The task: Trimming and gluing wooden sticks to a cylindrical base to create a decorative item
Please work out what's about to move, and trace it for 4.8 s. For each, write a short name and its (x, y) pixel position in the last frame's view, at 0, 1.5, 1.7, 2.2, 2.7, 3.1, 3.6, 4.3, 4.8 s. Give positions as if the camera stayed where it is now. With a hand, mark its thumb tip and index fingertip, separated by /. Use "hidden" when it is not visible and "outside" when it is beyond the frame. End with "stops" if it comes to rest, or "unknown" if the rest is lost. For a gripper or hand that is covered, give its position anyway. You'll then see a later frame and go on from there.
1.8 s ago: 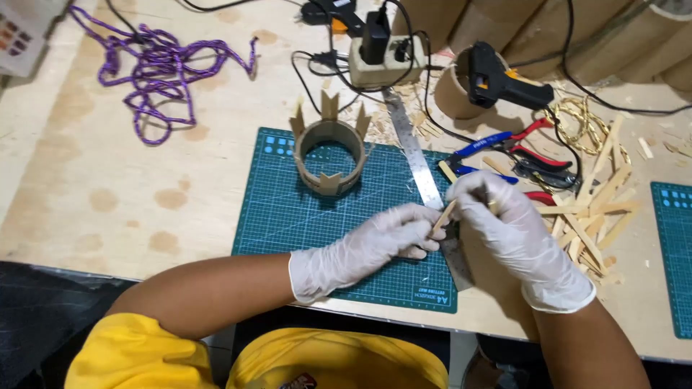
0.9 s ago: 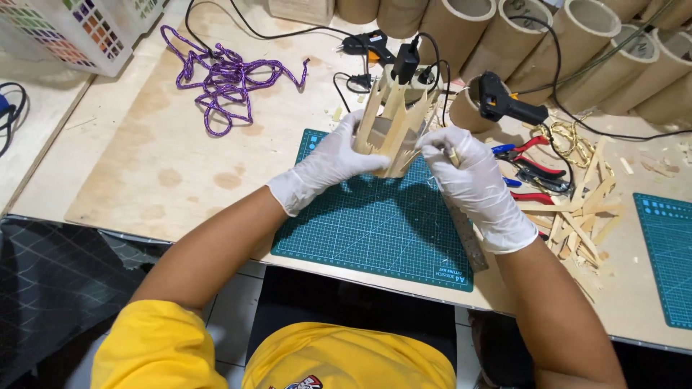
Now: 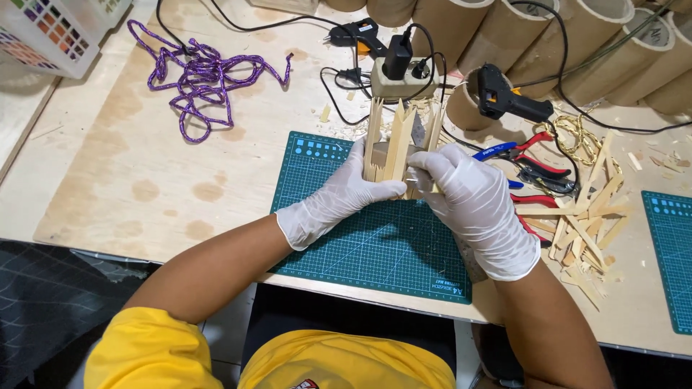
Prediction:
cardboard cylinder with wooden sticks: (400, 151) (394, 146) (392, 146) (395, 147) (368, 118) (355, 106) (357, 108) (377, 121) (378, 124)
large black hot glue gun: (504, 96) (504, 96) (504, 96) (504, 96) (504, 96) (499, 91) (523, 102) (448, 182) (443, 185)
yellow and black utility knife: hidden (441, 187) (437, 189) (436, 188) (455, 195) (468, 200) stops
small cut wooden stick piece: (411, 179) (405, 173) (403, 173) (406, 176) (428, 177) stops
left hand: (407, 193)/(380, 137) (406, 189)/(377, 133) (406, 186)/(376, 130) (409, 187)/(376, 128) (385, 146)/(357, 103) (363, 134)/(345, 93) (363, 134)/(343, 96) (387, 151)/(351, 108) (388, 155)/(352, 111)
right hand: (420, 170)/(413, 164) (397, 184)/(406, 150) (402, 177)/(404, 155) (397, 184)/(405, 146) (451, 188)/(449, 150) (517, 127)/(515, 75) (515, 141)/(510, 145) (430, 207)/(429, 204) (431, 208)/(428, 203)

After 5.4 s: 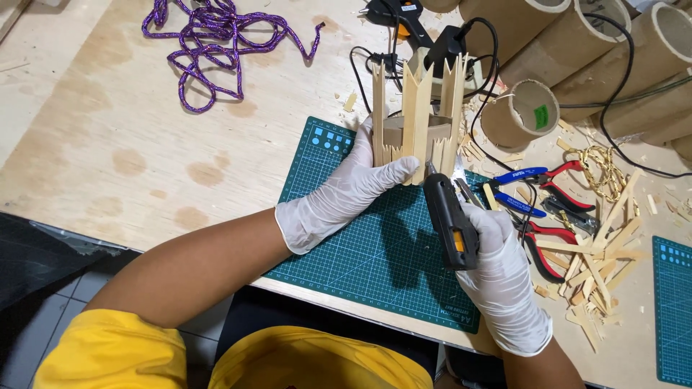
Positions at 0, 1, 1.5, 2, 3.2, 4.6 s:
cardboard cylinder with wooden sticks: (415, 130) (415, 129) (409, 123) (395, 103) (412, 130) (418, 144)
large black hot glue gun: (452, 221) (449, 226) (458, 227) (575, 130) (561, 109) (561, 109)
small cut wooden stick piece: (455, 194) (455, 194) (455, 194) (455, 194) (468, 174) (431, 171)
left hand: (425, 166)/(390, 114) (413, 158)/(383, 109) (421, 168)/(376, 92) (400, 145)/(366, 83) (410, 146)/(389, 107) (430, 158)/(395, 125)
right hand: (458, 225)/(462, 209) (452, 241)/(466, 215) (443, 258)/(440, 239) (565, 159)/(569, 125) (474, 183)/(481, 174) (434, 167)/(428, 156)

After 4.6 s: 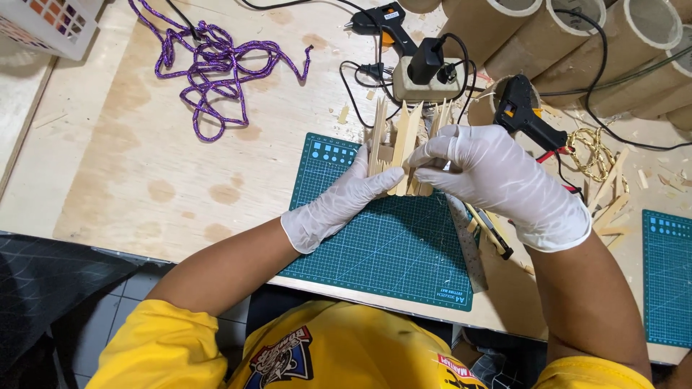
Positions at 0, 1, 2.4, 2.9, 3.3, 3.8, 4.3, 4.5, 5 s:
left hand: (412, 166)/(385, 132) (409, 166)/(382, 133) (407, 170)/(367, 125) (405, 175)/(366, 128) (404, 172)/(366, 123) (408, 173)/(370, 122) (409, 171)/(372, 121) (419, 180)/(379, 124) (415, 183)/(384, 123)
right hand: (416, 174)/(411, 164) (415, 168)/(403, 147) (406, 214)/(408, 186) (424, 201)/(414, 177) (418, 204)/(413, 174) (414, 193)/(414, 171) (415, 194)/(417, 172) (425, 184)/(431, 167) (412, 191)/(425, 186)

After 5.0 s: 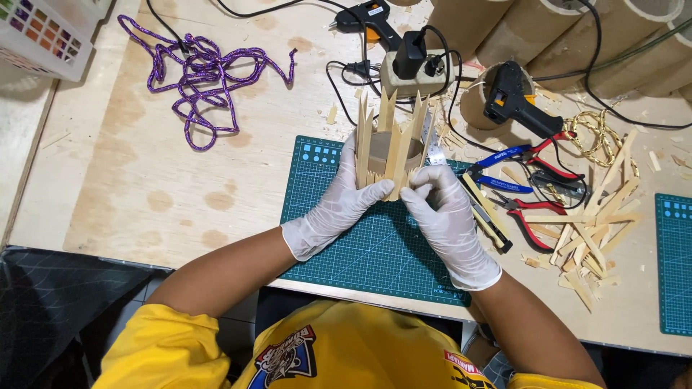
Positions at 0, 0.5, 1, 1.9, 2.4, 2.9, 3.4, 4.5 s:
cardboard cylinder with wooden sticks: (389, 151) (391, 157) (395, 161) (333, 178) (335, 157) (389, 121) (396, 137) (394, 131)
blue-handled cutters: (495, 169) (495, 169) (495, 169) (495, 169) (495, 169) (486, 171) (499, 163) (453, 159)
left hand: (401, 181)/(369, 122) (406, 204)/(370, 123) (403, 208)/(377, 133) (299, 248)/(352, 160) (341, 201)/(333, 127) (403, 178)/(377, 95) (404, 190)/(381, 107) (374, 157)/(391, 109)
right hand: (400, 189)/(413, 183) (392, 199)/(402, 200) (417, 259)/(410, 247) (511, 346)/(505, 339) (509, 196)/(514, 173) (484, 185)/(487, 168) (501, 183)/(488, 152) (437, 168)/(424, 130)

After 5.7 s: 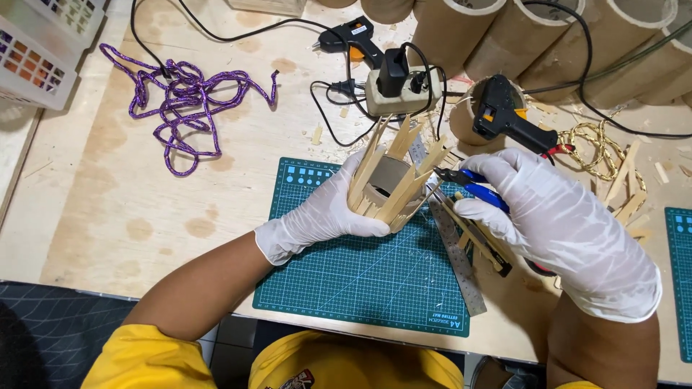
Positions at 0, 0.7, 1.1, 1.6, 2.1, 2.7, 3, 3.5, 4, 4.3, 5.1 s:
blue-handled cutters: (476, 186) (472, 187) (471, 192) (467, 191) (464, 187) (466, 179) (461, 175) (467, 179) (464, 180) (462, 181) (459, 176)
right hand: (460, 208)/(459, 162) (464, 204)/(466, 166) (464, 207)/(468, 172) (459, 213)/(467, 165) (457, 198)/(468, 164) (451, 198)/(468, 147) (445, 190)/(469, 153) (460, 200)/(471, 156) (456, 203)/(469, 156) (454, 203)/(468, 155) (442, 190)/(462, 156)

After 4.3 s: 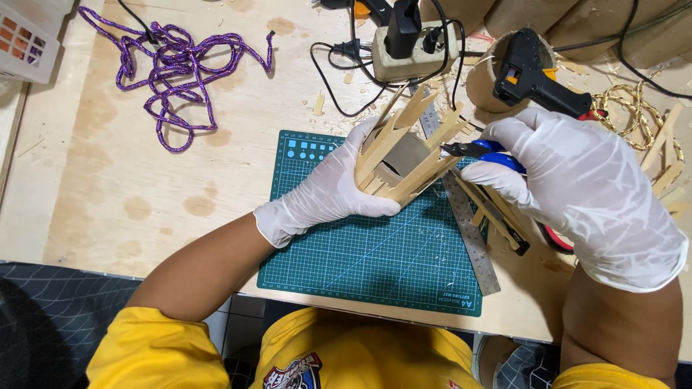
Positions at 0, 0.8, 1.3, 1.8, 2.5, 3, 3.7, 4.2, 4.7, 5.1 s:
cardboard cylinder with wooden sticks: (407, 157) (403, 153) (399, 161) (402, 174) (417, 159) (404, 156) stops
blue-handled cutters: (484, 153) (483, 145) (520, 147) (511, 162) (508, 154) (499, 160) (487, 166) (494, 163) (488, 167) (483, 168)
left hand: (401, 208)/(389, 115) (399, 205)/(386, 116) (382, 212)/(394, 130) (376, 217)/(405, 144) (378, 208)/(413, 146) (400, 208)/(386, 110) (402, 204)/(384, 107) stops
right hand: (471, 178)/(488, 124) (457, 163)/(482, 124) (501, 169)/(502, 119) (493, 187)/(499, 128) (489, 173)/(485, 132) (485, 185)/(486, 132) (464, 193)/(498, 146) (472, 190)/(502, 134) (463, 193)/(500, 143) (460, 189)/(506, 159)

